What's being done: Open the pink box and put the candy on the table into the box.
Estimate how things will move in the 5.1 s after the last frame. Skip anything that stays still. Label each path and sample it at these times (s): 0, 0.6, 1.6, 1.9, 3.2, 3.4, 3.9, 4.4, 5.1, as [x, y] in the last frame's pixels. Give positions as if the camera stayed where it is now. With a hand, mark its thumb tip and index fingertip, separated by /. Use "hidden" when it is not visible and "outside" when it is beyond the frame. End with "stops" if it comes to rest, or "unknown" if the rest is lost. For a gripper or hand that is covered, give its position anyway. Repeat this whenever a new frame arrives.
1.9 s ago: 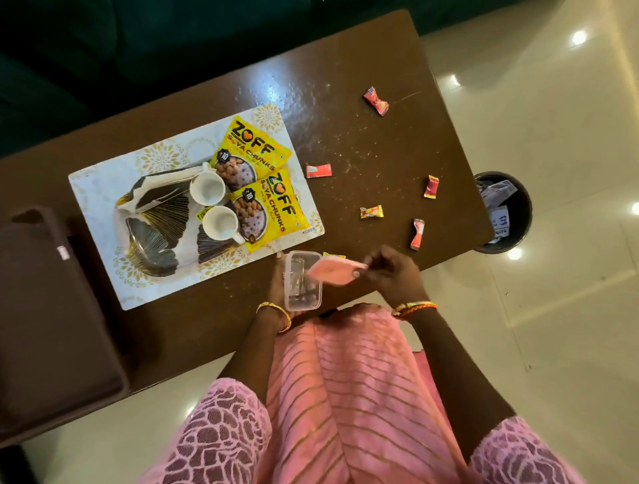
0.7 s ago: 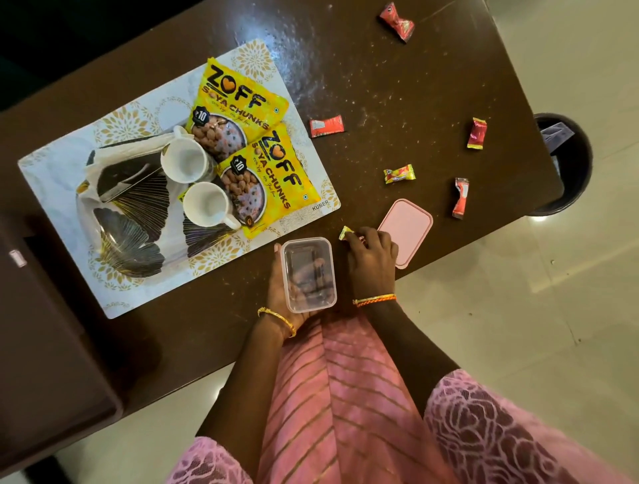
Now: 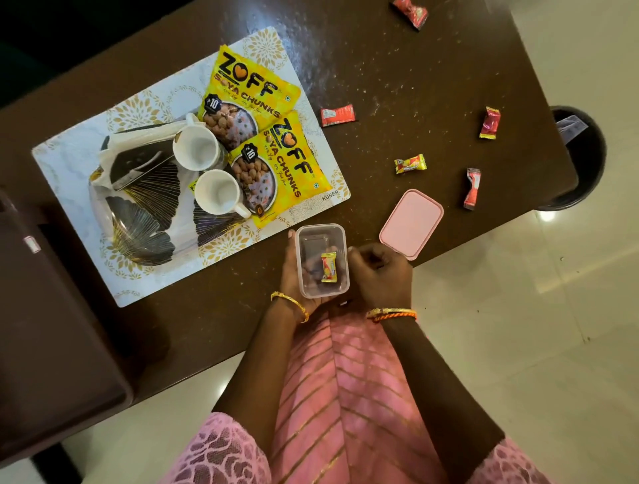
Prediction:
clear plastic box: [321, 260] [335, 246] [373, 222] [391, 206] [407, 169] [408, 160] [379, 172] [363, 176] [370, 168]
yellow wrapped candy: [329, 266] [342, 252] [378, 231] [395, 217] [411, 182] [409, 174] [387, 180] [371, 184] hidden
yellow wrapped candy: [409, 164] [404, 165] [379, 207] [398, 191] [411, 154] [410, 145] hidden hidden hidden
red and white wrapped candy: [471, 189] [471, 189] [473, 180] [478, 190] [401, 172] [400, 164] [374, 173] [358, 180] hidden
dark red candy with yellow ends: [490, 123] [490, 123] [490, 123] [490, 123] [495, 119] [467, 127] [380, 154] [363, 160] hidden
flat orange-red wrapped candy: [337, 116] [337, 116] [337, 116] [337, 116] [337, 116] [337, 116] [337, 116] [335, 116] [366, 163]
left hand: [296, 236]/[338, 248] [310, 218]/[354, 233] [360, 189]/[393, 202] [366, 178]/[409, 186] [378, 142]/[417, 154] [375, 132]/[417, 144] [342, 154]/[387, 149] [328, 158]/[373, 155] [342, 145]/[379, 146]
right hand: [351, 249]/[351, 254] [411, 168]/[413, 151] [471, 185]/[485, 187] [478, 185]/[482, 185] [492, 113]/[491, 118] [471, 120]/[466, 119] [383, 97]/[376, 93] [346, 114]/[343, 110] [384, 113]/[384, 117]

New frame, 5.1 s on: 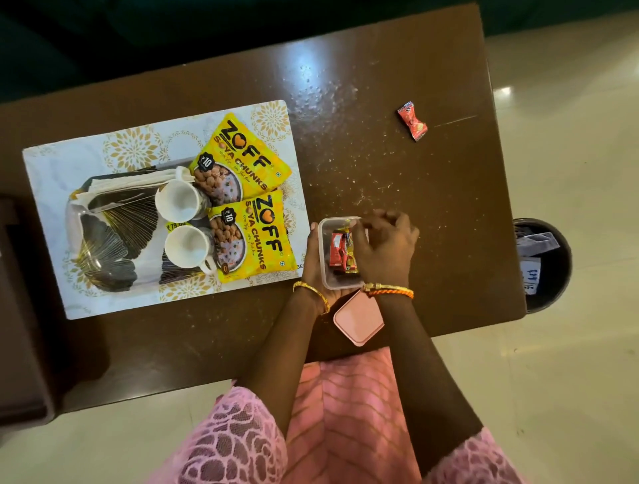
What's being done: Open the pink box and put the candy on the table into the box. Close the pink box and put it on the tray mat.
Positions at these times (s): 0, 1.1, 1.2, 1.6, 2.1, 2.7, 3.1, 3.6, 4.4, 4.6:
pink box lid: [360, 315] [360, 315] [360, 315] [360, 315] [364, 303] [343, 318] [298, 361] [282, 372] [275, 393] [277, 402]
clear plastic box: [340, 253] [353, 226] [354, 230] [343, 249] [321, 300] [319, 335] [295, 355] [285, 368] [271, 399] [273, 405]
flat orange-red wrapped candy: [337, 248] [346, 221] [348, 225] [330, 243] [309, 294] [306, 332] hidden hidden hidden hidden
red bow-shaped wrapped candy: [412, 121] [396, 167] [382, 193] [341, 244] [319, 296] [317, 331] hidden hidden hidden hidden
left hand: [319, 227]/[355, 234] [327, 201]/[366, 209] [330, 206]/[369, 211] [316, 226]/[355, 235] [297, 271]/[334, 282] [294, 301]/[336, 317] [269, 326]/[309, 338] [260, 340]/[298, 356] [267, 352]/[298, 368] [271, 358]/[297, 375]
right hand: [359, 218]/[361, 219] [396, 168]/[399, 170] [380, 200]/[380, 199] [396, 249]/[392, 244] [345, 324]/[380, 278] [354, 342]/[347, 323] [300, 397]/[286, 375] [280, 426]/[267, 390] [273, 398]/[271, 386] [260, 355]/[264, 368]

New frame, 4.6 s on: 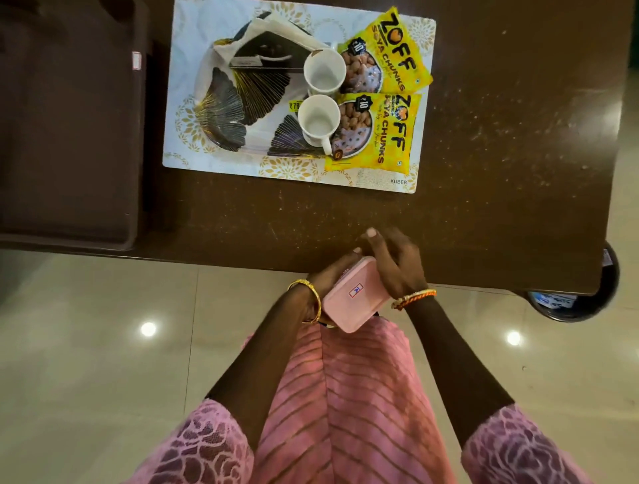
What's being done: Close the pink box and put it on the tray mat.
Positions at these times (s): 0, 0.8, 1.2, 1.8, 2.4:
pink box lid: [356, 293] [333, 289] [293, 239] [247, 106] [251, 93]
clear plastic box: [354, 293] [338, 288] [302, 244] [258, 125] [260, 116]
left hand: [361, 251]/[376, 278] [289, 254]/[315, 282] [249, 192]/[271, 233] [231, 121]/[228, 124] [235, 110]/[227, 112]
right hand: [366, 234]/[359, 253] [376, 235]/[356, 262] [311, 217]/[311, 229] [274, 128]/[291, 121] [277, 127]/[284, 120]

